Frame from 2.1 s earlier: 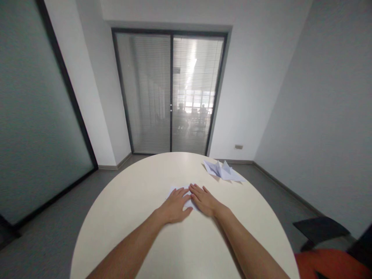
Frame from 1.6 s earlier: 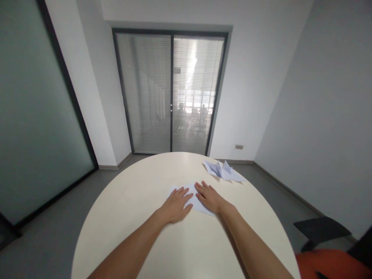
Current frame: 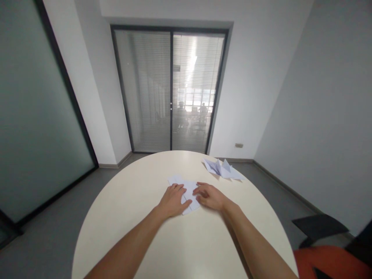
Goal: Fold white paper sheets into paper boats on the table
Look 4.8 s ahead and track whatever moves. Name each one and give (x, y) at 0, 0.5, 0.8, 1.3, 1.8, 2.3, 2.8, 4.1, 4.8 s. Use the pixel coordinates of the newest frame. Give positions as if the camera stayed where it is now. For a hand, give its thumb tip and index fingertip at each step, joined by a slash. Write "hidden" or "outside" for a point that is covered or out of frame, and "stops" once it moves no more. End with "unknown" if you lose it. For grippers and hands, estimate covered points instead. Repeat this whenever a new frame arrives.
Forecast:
folded white paper sheet: (188, 194) (187, 194) (187, 193) (186, 188) (189, 189) (189, 187) (190, 185) (186, 192) (187, 196)
left hand: (191, 201)/(187, 191) (190, 202)/(190, 195) (191, 204)/(190, 195) (186, 199)/(188, 194) (185, 198)/(188, 197) (179, 187)/(180, 189) (176, 180)/(175, 174) (177, 191)/(180, 185) (185, 198)/(190, 194)
right hand: (200, 198)/(194, 195) (204, 199)/(194, 192) (202, 200)/(193, 193) (195, 193)/(191, 194) (197, 195)/(194, 193) (199, 192)/(197, 190) (203, 182)/(205, 174) (188, 199)/(184, 192) (190, 199)/(187, 187)

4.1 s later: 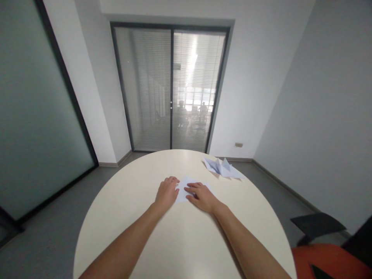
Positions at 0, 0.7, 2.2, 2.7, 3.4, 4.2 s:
folded white paper sheet: (186, 190) (187, 194) (182, 185) stops
left hand: (177, 189)/(180, 183) (185, 196)/(190, 192) (182, 194)/(180, 190) stops

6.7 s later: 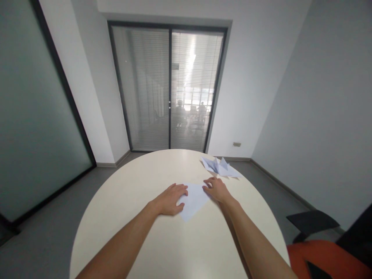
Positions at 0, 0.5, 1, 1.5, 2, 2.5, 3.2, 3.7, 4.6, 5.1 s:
folded white paper sheet: (191, 199) (191, 200) (189, 191) (187, 186) stops
left hand: (182, 206)/(188, 197) (182, 206)/(188, 196) (179, 193)/(181, 189) (177, 188)/(176, 191) (181, 196)/(176, 195) (181, 195)/(177, 194) (173, 187)/(176, 186) (171, 188)/(177, 182) (178, 191)/(183, 192) (184, 194)/(187, 191)
right hand: (205, 187)/(204, 182) (204, 187)/(202, 180) (203, 185)/(201, 187) (196, 192)/(199, 191) (202, 194)/(203, 194) (203, 190)/(199, 189) (206, 189)/(204, 190) (206, 188)/(201, 182) (186, 196)/(188, 184) (192, 192)/(191, 182)

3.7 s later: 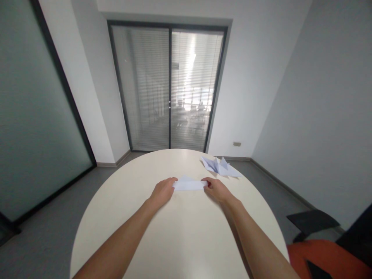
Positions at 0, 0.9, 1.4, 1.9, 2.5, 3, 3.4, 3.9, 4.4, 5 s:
left hand: (171, 187)/(177, 181) (179, 191)/(183, 191) (184, 193)/(187, 190) (185, 193)/(186, 191) (182, 191)/(180, 190) (181, 190)/(181, 188) (180, 190)/(180, 188) (181, 190)/(181, 188) (181, 190)/(182, 187) (176, 182)/(178, 181)
right hand: (207, 187)/(202, 182) (187, 195)/(188, 183) (192, 192)/(191, 182) (197, 190)/(196, 181) (197, 189)/(194, 187) (197, 185)/(194, 184) (199, 190)/(194, 184) (198, 187)/(194, 184) (198, 185)/(195, 184) (207, 174)/(207, 177)

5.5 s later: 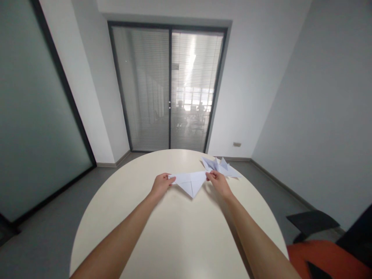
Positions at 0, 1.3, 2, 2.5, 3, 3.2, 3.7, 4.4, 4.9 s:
folded white paper sheet: (191, 183) (190, 189) (192, 191) (192, 191) (191, 191) (192, 191) (189, 190) (190, 189) (188, 193)
left hand: (177, 177)/(174, 178) (187, 197)/(189, 189) (183, 204)/(187, 197) unknown
right hand: (206, 173)/(208, 178) (189, 191)/(194, 181) (200, 195)/(195, 183) (202, 194)/(198, 183) (198, 194)/(198, 182) (197, 195)/(198, 183) (193, 192)/(195, 182) (200, 183)/(199, 182) (202, 189)/(200, 185)

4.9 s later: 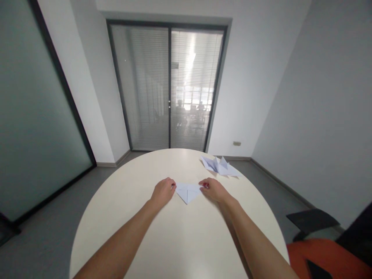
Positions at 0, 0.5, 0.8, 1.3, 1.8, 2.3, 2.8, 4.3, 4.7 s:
folded white paper sheet: (188, 192) (186, 196) (186, 198) (187, 196) (189, 189) (189, 185) (188, 184) (186, 176) (184, 176)
left hand: (175, 186)/(176, 186) (183, 195)/(183, 186) (183, 195)/(183, 187) (183, 192)/(186, 192) (189, 205)/(188, 198) (182, 198)/(185, 194) (180, 195)/(179, 196) (172, 177)/(172, 177) (176, 178)/(176, 178)
right hand: (202, 189)/(200, 185) (191, 210)/(187, 191) (189, 212)/(186, 192) (186, 206)/(187, 185) (195, 188)/(197, 185) (196, 188)/(199, 175) (200, 186)/(201, 185) (199, 177)/(198, 176) (193, 178)/(190, 174)

